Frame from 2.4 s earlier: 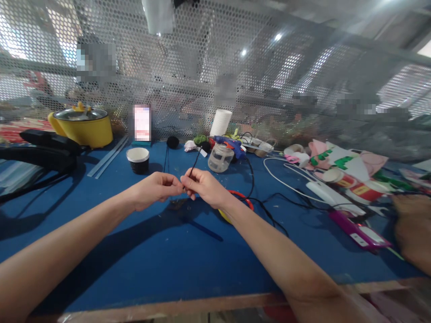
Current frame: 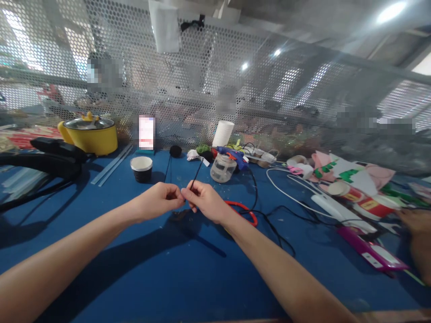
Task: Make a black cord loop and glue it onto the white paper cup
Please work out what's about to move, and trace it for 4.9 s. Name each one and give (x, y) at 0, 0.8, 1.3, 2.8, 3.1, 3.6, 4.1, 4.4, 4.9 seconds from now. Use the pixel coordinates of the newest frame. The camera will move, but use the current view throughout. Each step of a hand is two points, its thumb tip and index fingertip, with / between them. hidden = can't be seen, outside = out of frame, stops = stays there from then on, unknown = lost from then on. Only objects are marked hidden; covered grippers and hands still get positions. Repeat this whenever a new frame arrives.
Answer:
thin stick wrapped in black cord: (195, 178) (195, 178) (190, 177) (192, 181) (194, 182) (192, 180) (192, 180) (191, 173) (192, 159)
left hand: (186, 202)/(179, 207) (184, 199)/(180, 206) (189, 200)/(181, 206) (188, 205)/(187, 210) (185, 205)/(179, 209) (189, 204)/(180, 209) (185, 204)/(178, 209) (188, 197)/(184, 203) (189, 180)/(186, 186)
right hand: (180, 190)/(186, 197) (179, 190)/(185, 196) (180, 191)/(184, 196) (179, 196)/(183, 200) (179, 194)/(185, 199) (179, 196)/(184, 199) (177, 194)/(184, 200) (179, 186)/(184, 195) (180, 171)/(185, 178)

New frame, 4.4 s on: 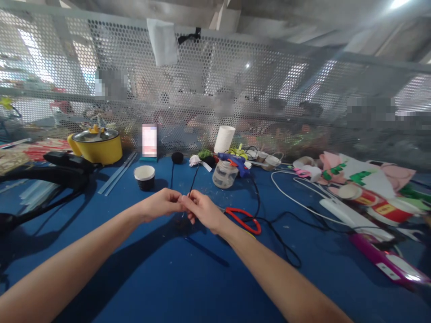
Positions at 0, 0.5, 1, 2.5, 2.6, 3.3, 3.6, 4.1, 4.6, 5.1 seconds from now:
thin stick wrapped in black cord: (193, 183) (193, 169) (194, 174) stops
left hand: (190, 207)/(186, 212) (191, 191)/(188, 195) (191, 193)/(185, 197) (192, 194)/(185, 199) (190, 194)/(182, 199) (190, 193)/(187, 197) (189, 192)/(186, 196) (192, 193)/(187, 199) stops
right hand: (181, 196)/(186, 204) (181, 183)/(187, 188) (180, 183)/(189, 191) (184, 187)/(190, 192) (184, 186)/(189, 191) (185, 183)/(189, 188) (185, 183)/(190, 188) (184, 184)/(186, 187) stops

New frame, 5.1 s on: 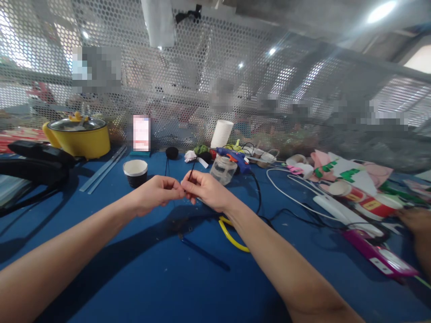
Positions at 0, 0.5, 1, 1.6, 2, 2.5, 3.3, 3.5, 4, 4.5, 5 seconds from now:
thin stick wrapped in black cord: (191, 170) (192, 171) (194, 171) (190, 171) (193, 172) (191, 170) (190, 168) (191, 169) (189, 169) (192, 170) (182, 159)
left hand: (187, 193)/(182, 197) (190, 192)/(186, 198) (189, 191)/(186, 198) (189, 191)/(184, 197) (189, 191)/(185, 198) (189, 191)/(187, 198) (188, 191)/(187, 199) (189, 191)/(186, 200) (187, 190)/(180, 198) (185, 189)/(181, 197) (185, 178)/(179, 187)
right hand: (179, 182)/(183, 186) (178, 182)/(186, 188) (181, 181)/(187, 185) (178, 180)/(185, 187) (179, 181)/(187, 187) (177, 181)/(184, 187) (177, 179)/(182, 186) (177, 180)/(184, 187) (176, 179)/(186, 188) (178, 180)/(185, 185) (182, 172)/(179, 181)

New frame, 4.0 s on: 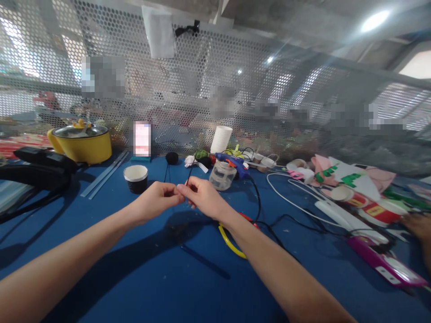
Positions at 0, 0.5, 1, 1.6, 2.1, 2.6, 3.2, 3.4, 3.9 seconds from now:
thin stick wrapped in black cord: (189, 175) (192, 176) (182, 165) (192, 176) (193, 175) (190, 176) (193, 176) (192, 177) (186, 170)
left hand: (186, 196)/(180, 203) (185, 195)/(181, 202) (185, 184)/(179, 193) (184, 194)/(176, 200) (187, 190)/(181, 201) (187, 196)/(180, 203) (184, 194)/(180, 201) (186, 195)/(180, 202) (186, 190)/(180, 198)
right hand: (176, 185)/(186, 194) (178, 186)/(185, 191) (181, 178)/(179, 187) (178, 185)/(185, 191) (180, 184)/(186, 190) (178, 186)/(188, 194) (181, 183)/(187, 191) (179, 185)/(187, 192) (181, 182)/(183, 195)

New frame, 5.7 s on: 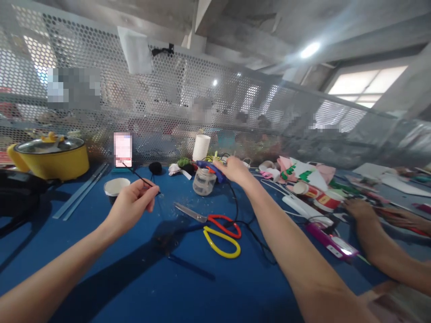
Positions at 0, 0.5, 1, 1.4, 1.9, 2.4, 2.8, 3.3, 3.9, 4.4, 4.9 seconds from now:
blue hot glue gun: hidden (212, 163) (199, 191) (197, 197) stops

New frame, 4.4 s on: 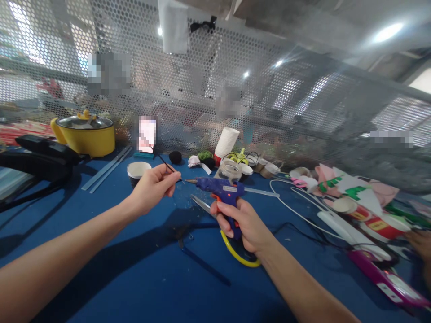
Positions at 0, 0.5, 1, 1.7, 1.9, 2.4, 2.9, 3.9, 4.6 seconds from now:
thin stick wrapped in black cord: (164, 162) (165, 162) (164, 162) (160, 155) (159, 155) (164, 159) (169, 163) (210, 196) (208, 186)
blue hot glue gun: (223, 190) (221, 190) (221, 191) (249, 156) (224, 180) (242, 156) (235, 161) (241, 166) (241, 166)
left hand: (181, 173)/(176, 182) (181, 174)/(177, 182) (180, 171)/(176, 179) (178, 168)/(173, 175) (177, 167)/(173, 174) (182, 172)/(177, 180) (186, 176)/(180, 185) (206, 229)/(209, 239) (195, 197)/(191, 203)
right hand: (216, 201)/(213, 210) (213, 202)/(214, 214) (214, 202)/(212, 214) (240, 168)/(241, 173) (225, 190)/(229, 194) (236, 159)/(240, 167) (234, 158)/(236, 165) (202, 225)/(195, 225) (196, 199)/(194, 199)

